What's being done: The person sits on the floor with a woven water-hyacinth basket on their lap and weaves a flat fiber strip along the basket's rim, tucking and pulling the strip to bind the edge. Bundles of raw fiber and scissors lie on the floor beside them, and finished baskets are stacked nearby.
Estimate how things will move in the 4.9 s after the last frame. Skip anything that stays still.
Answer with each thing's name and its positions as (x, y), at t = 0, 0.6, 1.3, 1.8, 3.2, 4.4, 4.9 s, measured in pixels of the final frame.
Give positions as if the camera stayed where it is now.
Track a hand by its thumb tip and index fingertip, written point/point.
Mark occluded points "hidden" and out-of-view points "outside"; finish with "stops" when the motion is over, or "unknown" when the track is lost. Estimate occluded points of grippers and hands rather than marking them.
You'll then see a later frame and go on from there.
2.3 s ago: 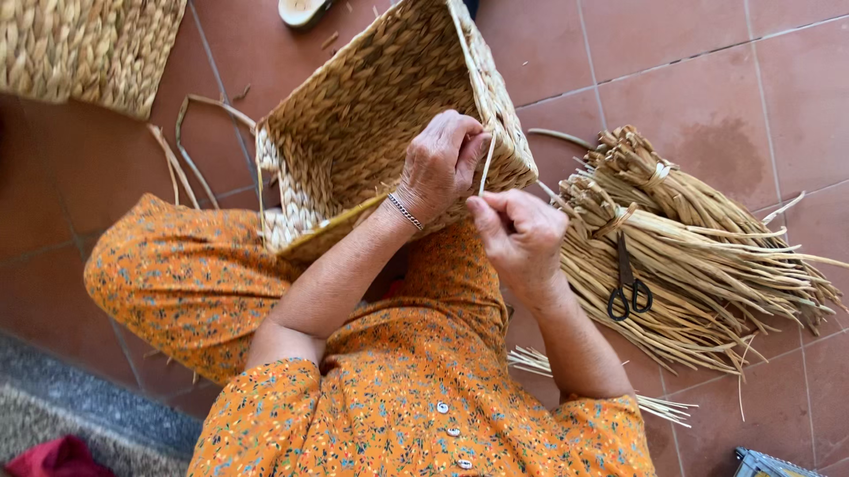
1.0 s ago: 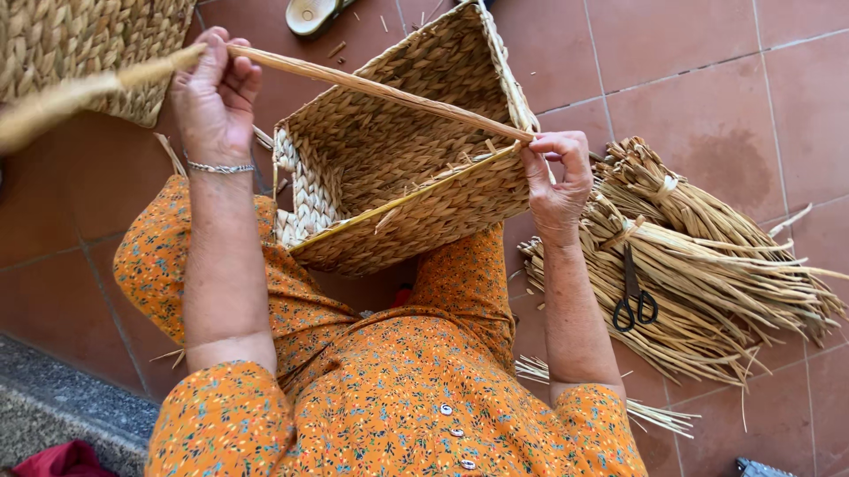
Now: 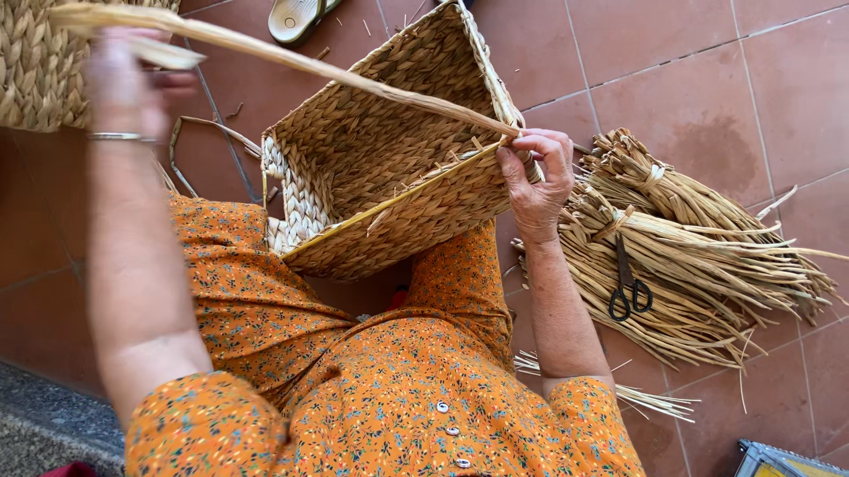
flat fiber strip: (292, 60) (450, 42) (445, 45) (453, 45) (518, 196) (505, 224) (509, 189)
left hand: (112, 11)/(156, 23) (489, 127)/(485, 108) (485, 135)/(482, 125) (497, 151)/(490, 138) (509, 141)/(502, 133) (507, 141)/(493, 132) (494, 145)/(494, 135)
right hand: (500, 150)/(518, 145) (502, 153)/(518, 147) (501, 153)/(519, 148) (505, 156)/(523, 153) (550, 268)/(553, 270) (524, 245)/(530, 231) (515, 208)/(524, 208)

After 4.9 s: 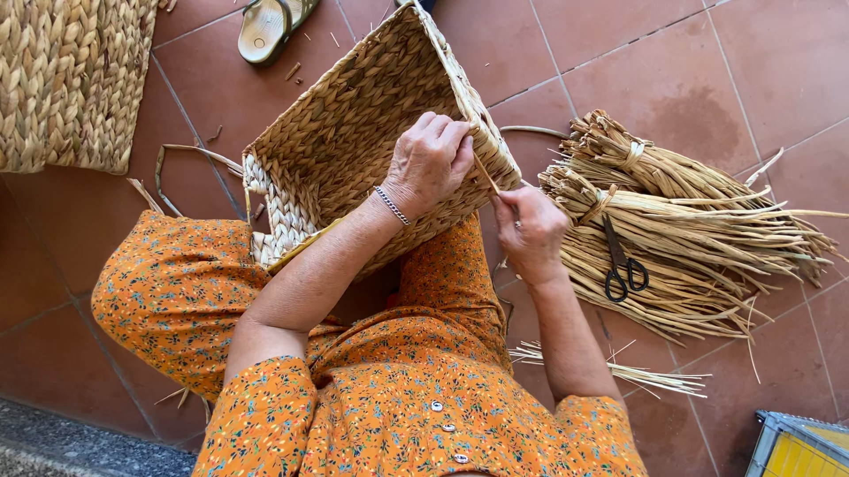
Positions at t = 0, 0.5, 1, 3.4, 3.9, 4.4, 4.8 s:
flat fiber strip: (488, 180) (492, 185) (520, 180) hidden hidden (415, 30) (404, 65)
right hand: (496, 199)/(504, 198) (506, 217)/(504, 231) (551, 211)/(555, 220) (482, 142)/(486, 136) (483, 144)/(483, 119) (473, 152)/(485, 119) (480, 152)/(487, 121)

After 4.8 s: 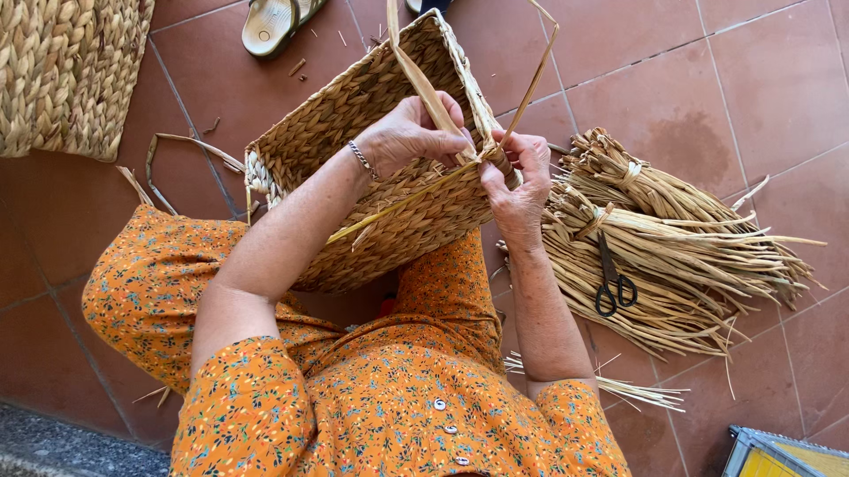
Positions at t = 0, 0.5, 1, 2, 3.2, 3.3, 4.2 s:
flat fiber strip: (415, 73) (433, 73) (420, 74) (533, 242) (493, 187) (494, 187) (491, 215)
left hand: (461, 139)/(457, 120) (473, 152)/(468, 127) (472, 147)/(473, 134) (479, 148)/(470, 144) (470, 157)/(474, 142) (472, 155)/(474, 142) (477, 172)/(472, 138)
right hand: (485, 164)/(495, 135) (481, 163)/(514, 156) (476, 174)/(493, 163) (596, 326)/(602, 337) (489, 195)/(500, 192) (493, 201)/(501, 193) (493, 241)/(494, 256)

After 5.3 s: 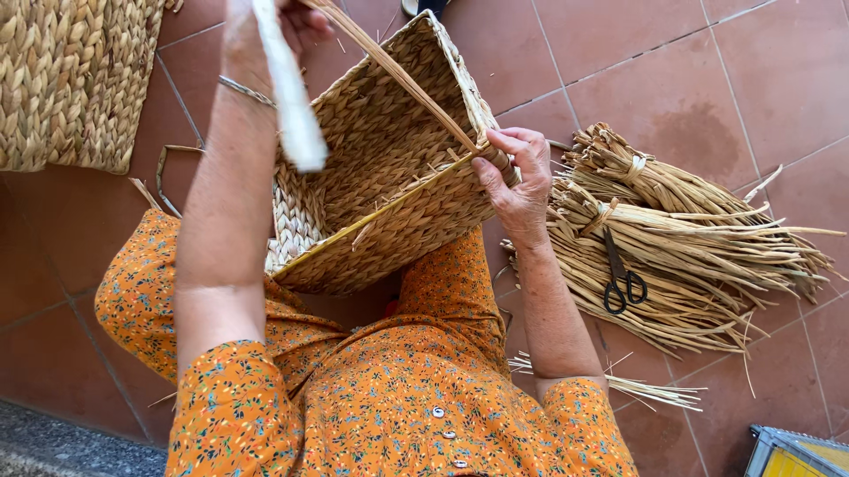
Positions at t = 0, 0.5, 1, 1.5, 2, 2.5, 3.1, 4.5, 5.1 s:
flat fiber strip: (365, 42) (360, 56) (356, 68) (393, 41) (415, 67) (436, 62) (390, 46) (504, 236) (476, 185)
right hand: (474, 162)/(490, 135) (472, 166)/(501, 139) (475, 167)/(499, 147) (481, 164)/(506, 145) (479, 165)/(502, 144) (481, 164)/(507, 145) (468, 175)/(486, 167) (543, 320)/(552, 303) (473, 203)/(487, 202)

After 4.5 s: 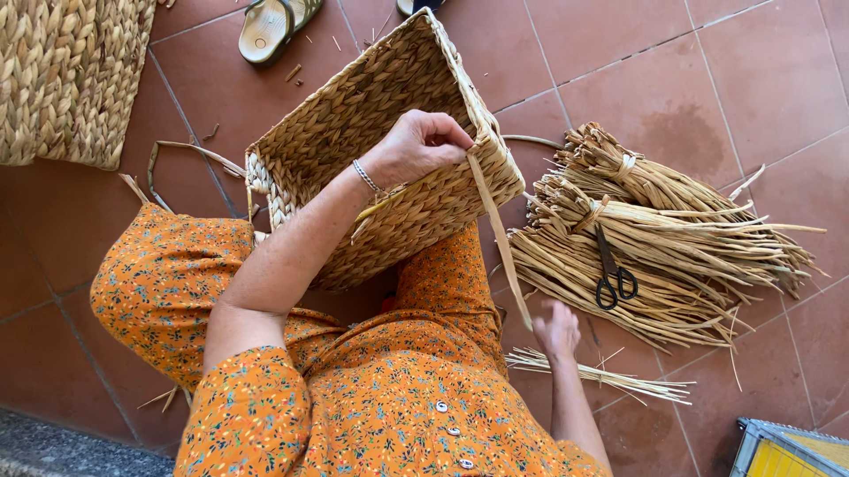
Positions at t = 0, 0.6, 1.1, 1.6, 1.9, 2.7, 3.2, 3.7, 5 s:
flat fiber strip: (499, 232) (472, 181) (473, 200) (442, 189) (426, 129) hidden hidden (393, 72) (399, 76)
left hand: (467, 156)/(472, 148) (481, 146)/(468, 143) (465, 167)/(469, 126) (445, 140)/(449, 136) (394, 91)/(411, 98) unknown
right hand: (536, 317)/(545, 301) (468, 200)/(482, 198) (472, 230)/(477, 230) (484, 159)/(491, 136) (470, 152)/(481, 124) (459, 169)/(488, 125) (458, 168)/(488, 126) (463, 168)/(489, 126) (456, 165)/(473, 164)

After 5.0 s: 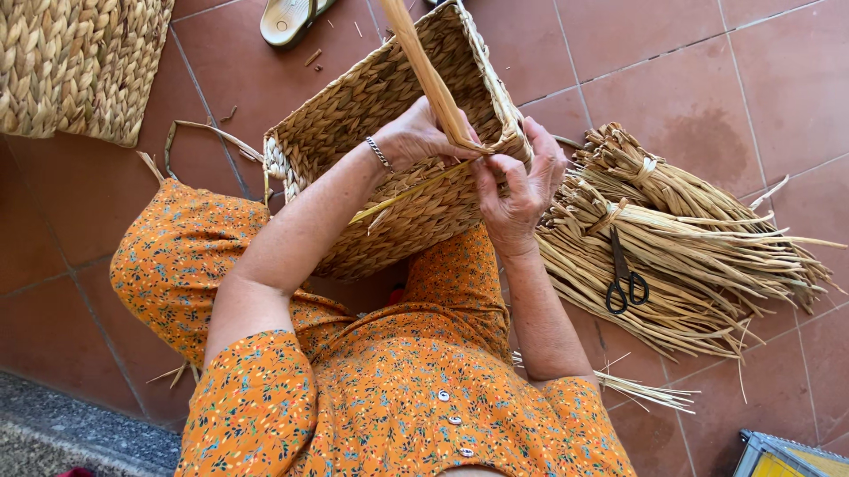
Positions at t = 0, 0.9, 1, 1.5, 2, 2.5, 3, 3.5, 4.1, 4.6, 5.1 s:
rectangular woven basket: (393, 146) (399, 145) (398, 146) (400, 145) (408, 138) (414, 134) (405, 135) (390, 142) stops
flat fiber strip: (422, 66) (502, 226) (506, 243) (484, 206) (457, 182) (441, 206) (459, 207) (452, 208) (379, 71) hidden hidden
left hand: (475, 152)/(471, 142) (474, 158)/(479, 146) (474, 159)/(479, 144) (461, 157)/(464, 147) (439, 164)/(442, 152) (431, 165)/(429, 158) (457, 165)/(452, 156) (459, 144)/(454, 153) outside/(300, 2) unknown
right hand: (475, 160)/(492, 159) (541, 316)/(546, 316) (543, 332)/(548, 331) (482, 244)/(495, 220) (462, 196)/(475, 194) (450, 234)/(456, 239) (454, 250)/(463, 267) (477, 174)/(486, 154) (477, 167)/(496, 130) stops

